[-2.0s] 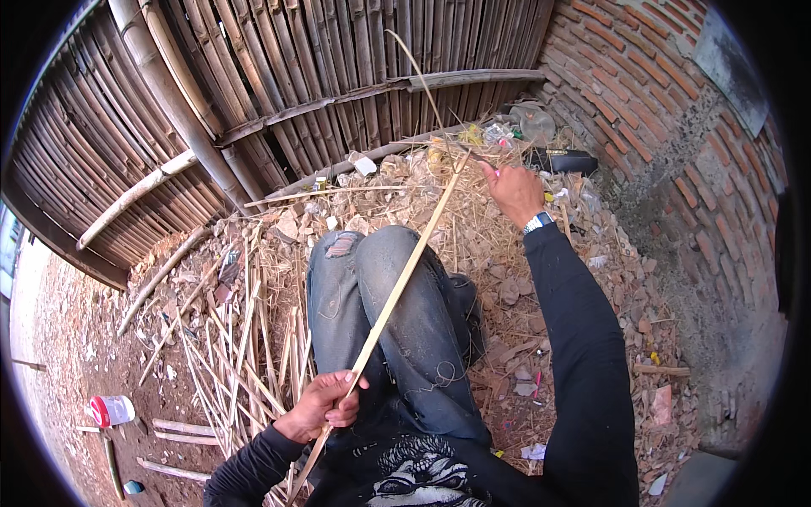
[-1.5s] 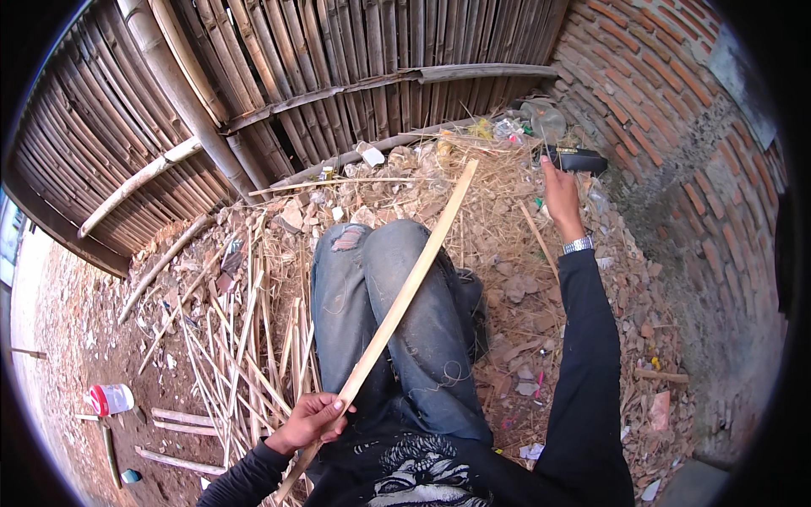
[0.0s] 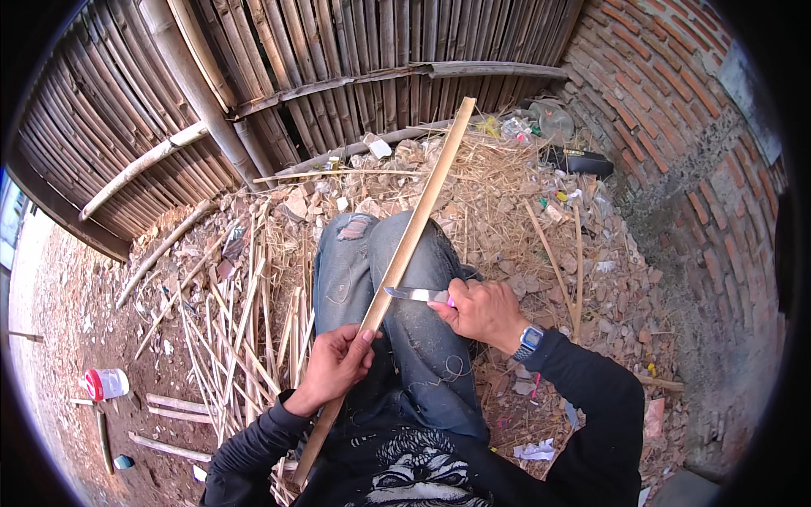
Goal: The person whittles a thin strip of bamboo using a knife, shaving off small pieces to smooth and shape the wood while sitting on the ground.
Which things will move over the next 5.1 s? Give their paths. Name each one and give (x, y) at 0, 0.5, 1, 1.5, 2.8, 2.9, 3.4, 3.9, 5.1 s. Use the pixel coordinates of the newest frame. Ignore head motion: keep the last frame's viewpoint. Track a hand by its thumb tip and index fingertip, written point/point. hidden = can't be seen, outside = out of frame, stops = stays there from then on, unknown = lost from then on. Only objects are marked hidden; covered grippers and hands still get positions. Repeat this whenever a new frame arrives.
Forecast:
flat bamboo strip: (390, 284) (415, 330) (390, 298) (393, 309) (383, 304) (385, 304) (393, 288) (406, 291) (397, 312)
knife with pink handle: (428, 295) (571, 168) (489, 247) (495, 216) (496, 322) (577, 248) (478, 297) (457, 293) (547, 183)
left hand: (370, 333)/(381, 340) (357, 398)/(369, 404) (355, 365)/(368, 371) (346, 384)/(358, 391) (324, 394)/(337, 402) (327, 392)/(337, 400) (361, 358)/(367, 364) (376, 355)/(384, 362) (336, 401)/(341, 409)
right hand: (434, 303)/(463, 300) (567, 176)/(577, 195) (495, 256)/(511, 266) (494, 223)/(514, 237) (513, 342)/(518, 340) (563, 265)/(569, 266) (481, 301)/(506, 314) (461, 299)/(488, 303) (541, 188)/(550, 217)

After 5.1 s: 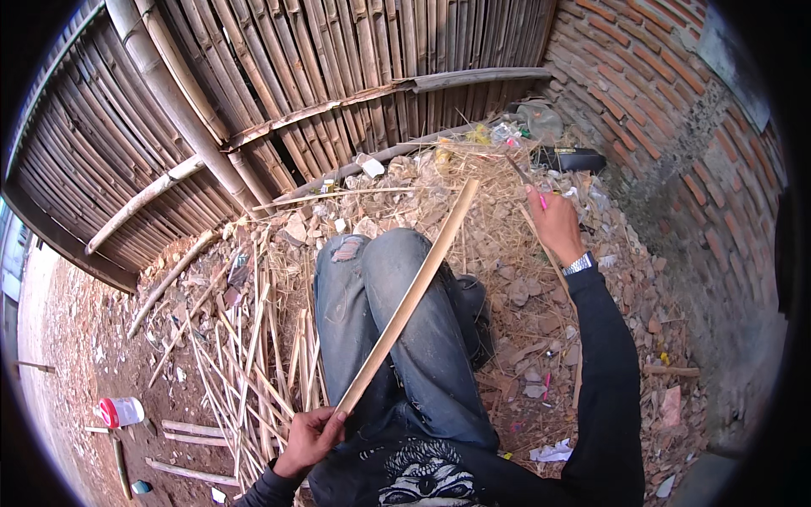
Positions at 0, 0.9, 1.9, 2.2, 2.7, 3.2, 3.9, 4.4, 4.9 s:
flat bamboo strip: (395, 327) (388, 320) (404, 310) (408, 314) (411, 301) (423, 276) (416, 280) (414, 275) (408, 277)
knife with pink handle: (531, 186) (523, 187) (523, 158) (552, 143) (640, 167) (464, 287) (437, 331) (480, 273) (431, 321)
left hand: (343, 416)/(348, 424) (334, 408)/(335, 425) (349, 390)/(350, 386) (336, 418)/(335, 419) (357, 402)/(359, 400) (398, 353)/(405, 356) (393, 352)/(399, 364) (391, 359)/(399, 370) (383, 356)/(388, 368)
right hand: (525, 192)/(539, 219) (507, 188)/(508, 207) (496, 158)/(493, 173) (526, 141)/(525, 143) (620, 147)/(620, 153) (474, 293)/(494, 312) (437, 339)/(469, 335) (485, 277)/(506, 299) (440, 317)/(471, 317)

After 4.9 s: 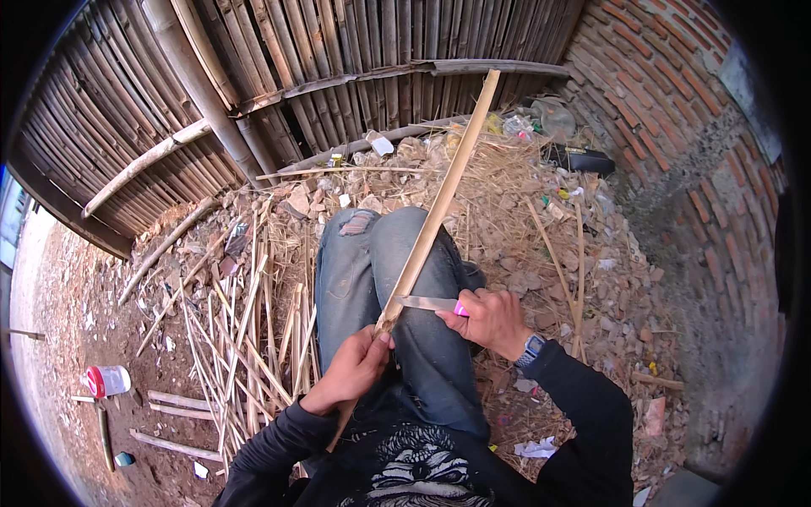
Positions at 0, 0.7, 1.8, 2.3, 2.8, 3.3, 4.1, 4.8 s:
flat bamboo strip: (418, 257) (424, 259) (426, 263) (426, 271) (426, 273) (421, 275) (423, 272) (417, 284)
knife with pink handle: (437, 304) (497, 269) (466, 260) (487, 239) (445, 303) (436, 306) (448, 262) (442, 251)
left hand: (385, 336)/(389, 349) (369, 357)/(374, 369) (374, 344)/(375, 363) (356, 379)/(369, 374) (385, 347)/(406, 359) (385, 336)/(394, 351) (391, 337)/(399, 353) (373, 364)/(370, 383)
right hand: (447, 301)/(477, 303) (500, 260)/(501, 271) (472, 264)/(485, 286) (498, 251)/(495, 275) (457, 320)/(470, 329) (438, 313)/(467, 326) (443, 278)/(469, 294) (445, 262)/(471, 278)

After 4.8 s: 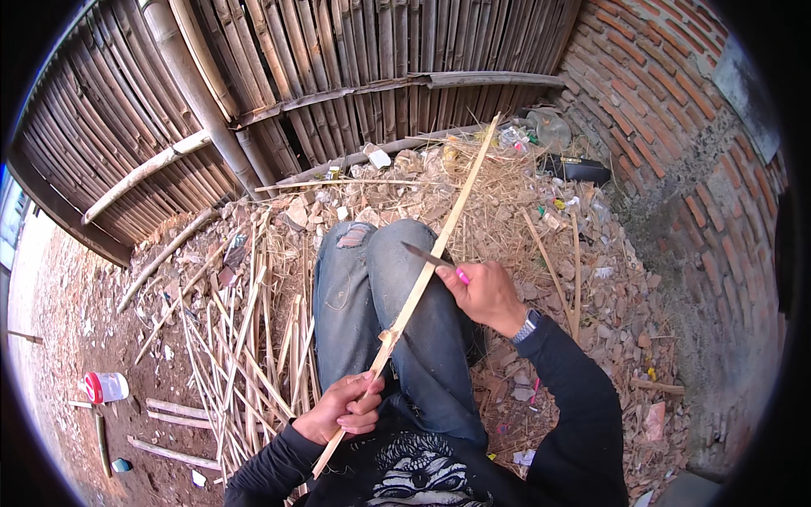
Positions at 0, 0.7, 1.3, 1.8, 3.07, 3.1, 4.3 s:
flat bamboo strip: (414, 295) (423, 293) (422, 291) (420, 285) (432, 284) (433, 286) (423, 301)
knife with pink handle: (438, 262) (448, 268) (472, 242) (486, 230) (441, 266) (442, 268) (467, 227)
left hand: (371, 374)/(368, 392) (380, 373)/(388, 395) (376, 374)/(383, 394) (368, 376)/(372, 395) (374, 370)/(373, 392) (375, 371)/(373, 393) (360, 390)/(356, 413)
right hand: (442, 273)/(468, 288) (442, 285)/(470, 305) (462, 262)/(485, 283) (485, 221)/(485, 243) (455, 266)/(453, 275) (457, 268)/(454, 278) (483, 228)/(482, 241)

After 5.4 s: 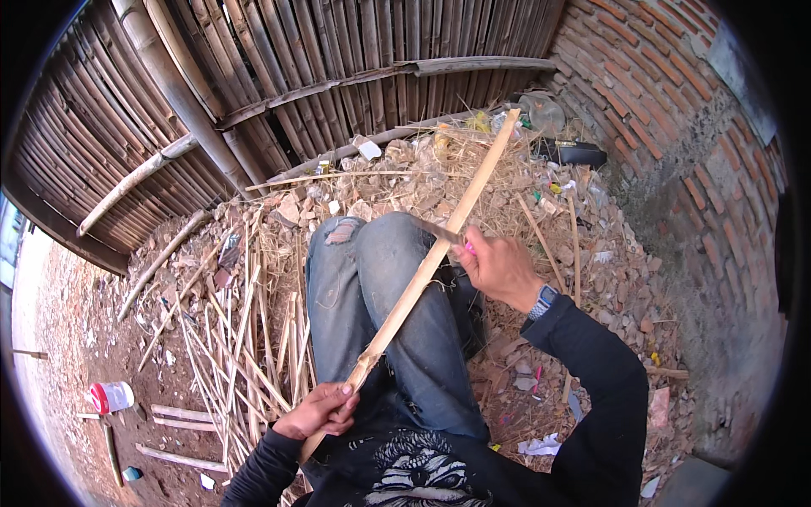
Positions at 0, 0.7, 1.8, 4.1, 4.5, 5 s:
flat bamboo strip: (418, 285) (412, 293) (428, 270) (445, 257) (447, 250) (440, 237)
knife with pink handle: (449, 236) (501, 164) (459, 266) (455, 283) (451, 261) (439, 302)
left hand: (350, 387)/(349, 409) (343, 386)/(340, 409) (374, 351)/(370, 375) (387, 347)/(387, 373) (385, 345)/(380, 362) (391, 327)/(390, 348)
right hand: (464, 238)/(480, 234) (509, 182)/(519, 187) (468, 263)/(470, 297) (455, 286)/(467, 317) (445, 285)/(458, 283) (433, 312)/(439, 311)

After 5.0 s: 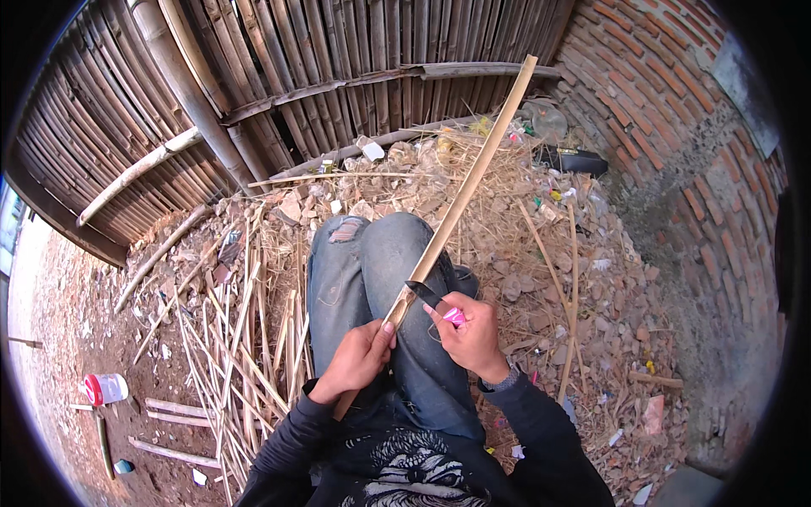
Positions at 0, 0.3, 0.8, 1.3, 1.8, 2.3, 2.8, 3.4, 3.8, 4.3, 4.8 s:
flat bamboo strip: (440, 240) (436, 247) (423, 264) (426, 255) (431, 260) (453, 277) (441, 248) (402, 266) (409, 265) stops
knife with pink handle: (437, 303) (481, 281) (443, 314) (448, 278) (475, 280) (487, 256) (481, 253) (564, 267) (439, 284) (430, 279) (412, 272)
left hand: (390, 327)/(388, 348) (389, 325)/(389, 349) (397, 325)/(402, 350) (399, 330)/(402, 351) (405, 321)/(409, 344) (413, 323)/(409, 340) (409, 328)/(413, 351) (379, 316)/(376, 331) (391, 322)/(396, 343) (395, 320)/(402, 342) (408, 320)/(416, 344)
right hand: (432, 312)/(437, 312) (458, 291)/(459, 297) (446, 328)/(454, 330) (426, 283)/(432, 276) (441, 283)/(442, 289) (467, 280)/(465, 286) (467, 267)/(453, 271) (556, 270)/(532, 269) (436, 289)/(448, 306) (426, 283)/(440, 301) (424, 282)/(445, 292)

